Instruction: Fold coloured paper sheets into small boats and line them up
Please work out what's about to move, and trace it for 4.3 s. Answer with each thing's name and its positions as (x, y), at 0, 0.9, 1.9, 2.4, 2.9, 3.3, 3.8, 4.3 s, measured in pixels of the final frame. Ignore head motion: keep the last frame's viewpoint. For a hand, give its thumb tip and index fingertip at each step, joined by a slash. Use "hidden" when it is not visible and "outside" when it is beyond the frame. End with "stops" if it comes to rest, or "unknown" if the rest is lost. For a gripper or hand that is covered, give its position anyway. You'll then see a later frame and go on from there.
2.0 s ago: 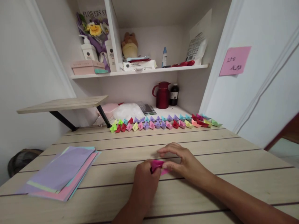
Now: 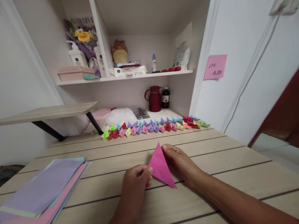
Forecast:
magenta origami paper: (161, 167) (157, 161) (156, 165) (161, 168) (160, 168) (160, 169) (157, 164) (160, 170)
left hand: (152, 167)/(153, 176) (145, 159)/(147, 161) (147, 162)/(145, 174) (150, 163)/(146, 176) (150, 163)/(147, 175) (150, 163)/(148, 176) (147, 162)/(146, 171) (150, 163)/(151, 168)
right hand: (164, 146)/(164, 156) (157, 159)/(160, 162) (163, 148)/(157, 148) (164, 150)/(161, 150) (163, 152)/(161, 154) (160, 167)/(157, 150) (157, 176)/(152, 142) (162, 174)/(152, 152)

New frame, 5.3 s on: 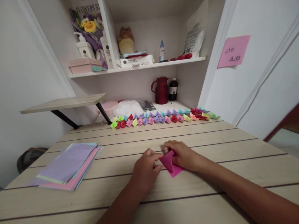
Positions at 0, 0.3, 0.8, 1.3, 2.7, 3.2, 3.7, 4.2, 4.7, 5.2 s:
magenta origami paper: (171, 164) (175, 165) (179, 162) (171, 159) (176, 167) (176, 167) (178, 166) (179, 167) (179, 170) (177, 175)
left hand: (162, 167)/(167, 158) (163, 165)/(169, 166) (155, 159)/(158, 157) (156, 163)/(168, 153) (165, 169)/(169, 174) (164, 170)/(171, 169) (164, 178)/(176, 171) (164, 179)/(176, 171) (169, 178)/(174, 175) (165, 167)/(166, 156)
right hand: (172, 158)/(168, 156) (174, 159)/(166, 154) (181, 157)/(176, 156) (170, 153)/(169, 152) (175, 158)/(177, 161) (173, 158)/(176, 158) (178, 154)/(175, 152) (178, 161)/(184, 158) (179, 164)/(176, 154) (177, 168)/(169, 152)

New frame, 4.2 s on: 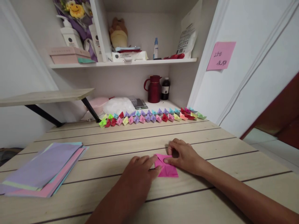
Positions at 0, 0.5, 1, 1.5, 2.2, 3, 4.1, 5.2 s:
magenta origami paper: (166, 166) (166, 169) (163, 175) (161, 157) (147, 143) (158, 139) (150, 154) (147, 155)
left hand: (151, 179)/(164, 170) (156, 178)/(161, 174) (153, 166)/(154, 155) (154, 156)/(152, 161) (142, 147)/(142, 152) (140, 153)/(136, 139) (143, 155)/(142, 159) (145, 159)/(147, 157)
right hand: (166, 160)/(171, 157) (166, 163)/(164, 153) (164, 168)/(157, 152) (165, 150)/(157, 146) (145, 149)/(144, 147) (159, 140)/(158, 143) (155, 152)/(157, 156) (151, 158)/(148, 155)

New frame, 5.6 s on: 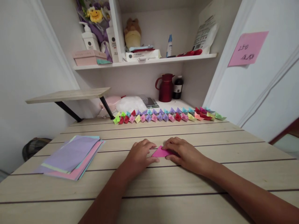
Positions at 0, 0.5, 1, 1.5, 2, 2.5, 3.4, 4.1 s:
magenta origami paper: (162, 152) (162, 154) (161, 149) (158, 144) (160, 139) (165, 146) (164, 150) (167, 153)
left hand: (160, 162)/(158, 151) (156, 164)/(154, 163) (153, 160)/(162, 153) (155, 150)/(152, 145) (161, 144)/(160, 146) (163, 145)/(160, 148) (160, 144)/(166, 146) (163, 145)/(170, 152)
right hand: (167, 157)/(162, 150) (169, 155)/(162, 151) (166, 158)/(162, 150) (163, 145)/(164, 152) (162, 144)/(161, 150) (163, 144)/(167, 151) (170, 144)/(163, 145) (171, 145)/(166, 151)

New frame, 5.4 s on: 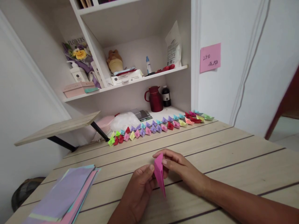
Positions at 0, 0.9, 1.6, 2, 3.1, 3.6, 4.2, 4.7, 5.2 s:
magenta origami paper: (159, 174) (161, 173) (163, 181) (162, 185) (170, 188) (168, 180) (168, 182) (170, 184) (170, 184)
left hand: (155, 164)/(165, 169) (154, 165)/(159, 170) (153, 178)/(155, 170) (151, 176)/(154, 176) (160, 179)/(156, 179) (169, 189)/(161, 175) (165, 185)/(164, 181) (165, 189)/(161, 172) (162, 181)/(162, 177)
right hand: (161, 161)/(155, 159) (159, 174)/(159, 166) (166, 177)/(161, 177) (169, 181)/(164, 180) (172, 184)/(164, 185) (170, 179)/(160, 175) (172, 180)/(170, 178) (175, 180)/(173, 181) (176, 182)/(167, 181)

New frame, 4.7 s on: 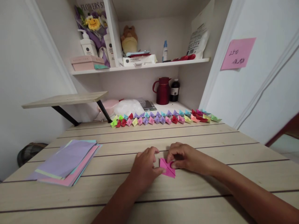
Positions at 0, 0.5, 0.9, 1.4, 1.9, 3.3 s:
magenta origami paper: (167, 168) (167, 168) (166, 172) outside outside outside
left hand: (161, 171)/(160, 156) (159, 165)/(160, 161) (158, 170)/(163, 169) outside outside outside
right hand: (173, 165)/(171, 166) (174, 168)/(165, 165) (173, 172)/(166, 174) outside outside outside

